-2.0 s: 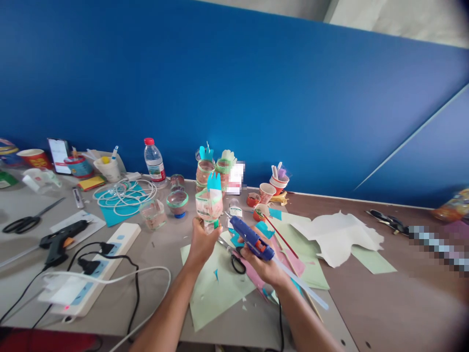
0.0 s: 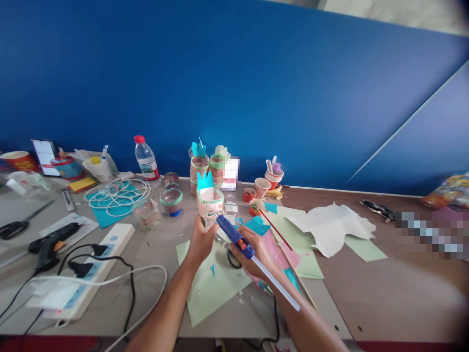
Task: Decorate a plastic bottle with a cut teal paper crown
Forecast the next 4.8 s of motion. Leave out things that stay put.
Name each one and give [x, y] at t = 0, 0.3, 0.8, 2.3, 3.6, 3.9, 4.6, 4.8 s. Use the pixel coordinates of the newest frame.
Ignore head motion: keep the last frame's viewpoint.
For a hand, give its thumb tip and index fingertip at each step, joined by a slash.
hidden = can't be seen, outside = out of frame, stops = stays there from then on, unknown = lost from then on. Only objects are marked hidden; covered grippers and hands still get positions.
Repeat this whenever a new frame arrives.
cut plastic bottle with teal paper crown: [210, 203] [211, 204] [210, 204] [208, 202] [208, 202] [205, 203] [201, 200] [200, 200]
blue hot glue gun: [234, 236] [235, 236] [236, 235] [242, 231] [243, 231] [241, 232] [240, 248] [262, 259]
right hand: [230, 245]/[237, 248] [231, 244]/[238, 249] [232, 243]/[238, 248] [234, 239]/[240, 244] [233, 240]/[240, 247] [233, 243]/[233, 243] [246, 252]/[244, 245] [274, 267]/[269, 249]

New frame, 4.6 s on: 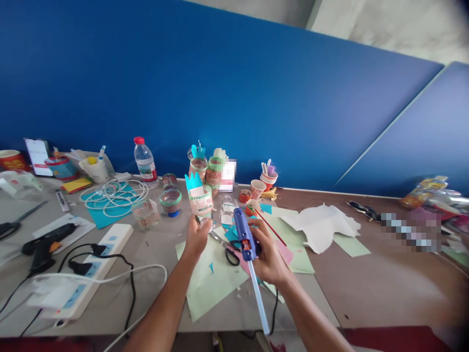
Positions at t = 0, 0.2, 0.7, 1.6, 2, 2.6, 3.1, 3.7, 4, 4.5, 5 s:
cut plastic bottle with teal paper crown: [200, 200] [199, 201] [197, 200] [198, 200] [200, 200] [203, 201] [210, 205] [211, 207] [211, 208] [210, 206] [195, 199]
blue hot glue gun: [244, 235] [264, 248] [314, 258] [302, 266] stops
left hand: [210, 219]/[205, 211] [209, 219]/[205, 212] [208, 219]/[202, 213] [208, 218]/[202, 213] [209, 219]/[203, 215] [211, 220]/[204, 217] [217, 224]/[213, 218] stops
right hand: [245, 248]/[243, 241] [270, 262]/[266, 244] [317, 271]/[318, 259] [257, 243]/[251, 241] [224, 242]/[224, 242] [229, 234]/[226, 239] [221, 207]/[219, 213] [222, 205]/[222, 210] [221, 204]/[222, 209] [220, 201]/[220, 206] [241, 206]/[235, 206]

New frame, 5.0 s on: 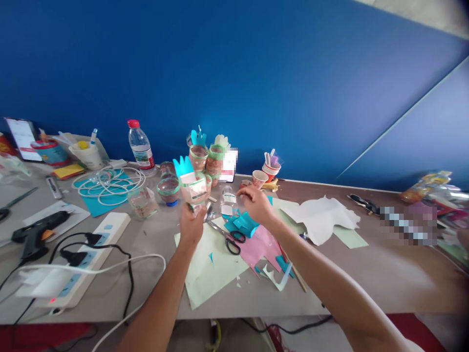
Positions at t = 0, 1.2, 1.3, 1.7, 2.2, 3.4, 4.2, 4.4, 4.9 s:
cut plastic bottle with teal paper crown: [194, 189] [187, 188] [187, 188] [192, 188] [201, 193] hidden [221, 194] [225, 196] [229, 197]
small clear plastic piece with white label: [226, 209] [220, 203] [220, 202] [219, 203] [224, 203] [226, 204] hidden hidden hidden
left hand: [203, 206]/[196, 202] [200, 206]/[193, 204] [200, 206]/[193, 204] [204, 206]/[198, 203] [212, 213]/[207, 204] unknown
right hand: [242, 197]/[236, 197] [213, 215]/[210, 214] [213, 215]/[211, 213] [222, 211]/[220, 213] [231, 212]/[234, 216] [228, 217]/[230, 220] [243, 213]/[244, 216] stops

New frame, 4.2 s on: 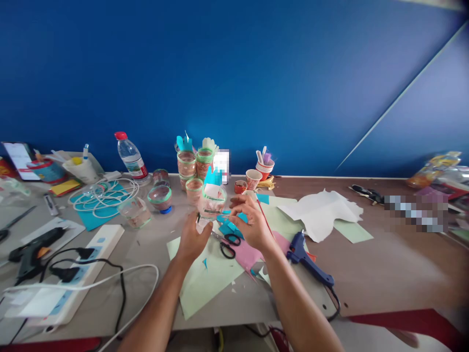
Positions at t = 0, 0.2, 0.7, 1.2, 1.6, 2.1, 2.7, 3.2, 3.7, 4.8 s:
cut plastic bottle with teal paper crown: [212, 198] [214, 201] [218, 201] [218, 202] [218, 203] [219, 203] [221, 204] [216, 201] stops
right hand: [231, 216]/[232, 220] [230, 216]/[230, 220] [231, 213]/[231, 217] [231, 213]/[230, 218] [231, 212]/[231, 217] [232, 211]/[232, 216] [234, 210]/[238, 213] [241, 206]/[234, 208] [232, 213]/[219, 206] [231, 214]/[224, 201]

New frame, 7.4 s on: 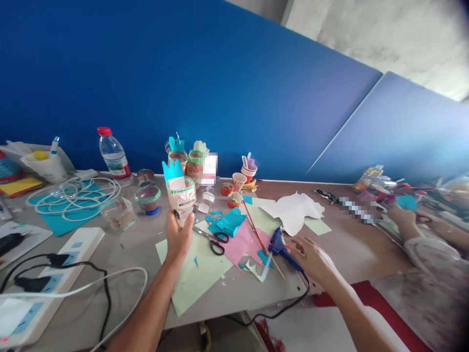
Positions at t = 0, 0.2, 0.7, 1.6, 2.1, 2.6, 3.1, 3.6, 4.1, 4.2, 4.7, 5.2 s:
cut plastic bottle with teal paper crown: [181, 194] [181, 194] [166, 192] [161, 192] [166, 195] [164, 194] [166, 194] [182, 195] [188, 197] stops
thin dark paintbrush: hidden hidden hidden hidden hidden hidden [218, 208] [234, 218] [229, 231] stops
left hand: [192, 212]/[184, 210] [192, 213]/[184, 210] [183, 210]/[173, 209] [181, 210]/[170, 211] [182, 211]/[172, 211] [181, 211]/[172, 212] [181, 210]/[173, 210] [193, 215]/[186, 212] [198, 216]/[191, 213] stops
right hand: [290, 248]/[287, 243] [291, 253]/[287, 244] [258, 229]/[251, 230] [199, 222]/[193, 222] [190, 221]/[189, 222] [196, 214]/[194, 216] [232, 201]/[227, 201] [219, 209]/[211, 202] [213, 217]/[208, 211] stops

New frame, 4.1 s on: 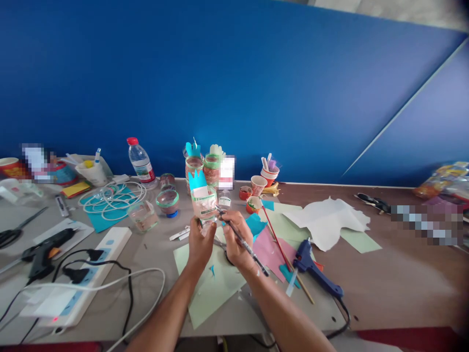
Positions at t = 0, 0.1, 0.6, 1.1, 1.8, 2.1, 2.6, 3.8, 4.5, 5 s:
cut plastic bottle with teal paper crown: [204, 202] [205, 202] [205, 203] [205, 202] [203, 203] [205, 202] [206, 202] [163, 197] [179, 198] [182, 198]
thin dark paintbrush: [244, 243] [241, 242] [243, 240] [244, 241] [246, 247] [240, 244] [239, 244] [223, 242] [213, 258] [213, 258]
left hand: [213, 222]/[207, 219] [213, 222]/[206, 220] [215, 223]/[208, 221] [215, 223]/[207, 219] [213, 222]/[207, 220] [213, 223]/[207, 220] [213, 223]/[207, 222] [185, 212]/[178, 216] [196, 214]/[188, 213] [196, 216]/[188, 213]
right hand: [227, 226]/[222, 219] [227, 227]/[222, 220] [228, 224]/[223, 218] [228, 223]/[223, 217] [227, 228]/[221, 220] [223, 228]/[217, 221] [221, 228]/[214, 222] [224, 230]/[217, 224] [210, 229]/[204, 226] [206, 229]/[203, 227]

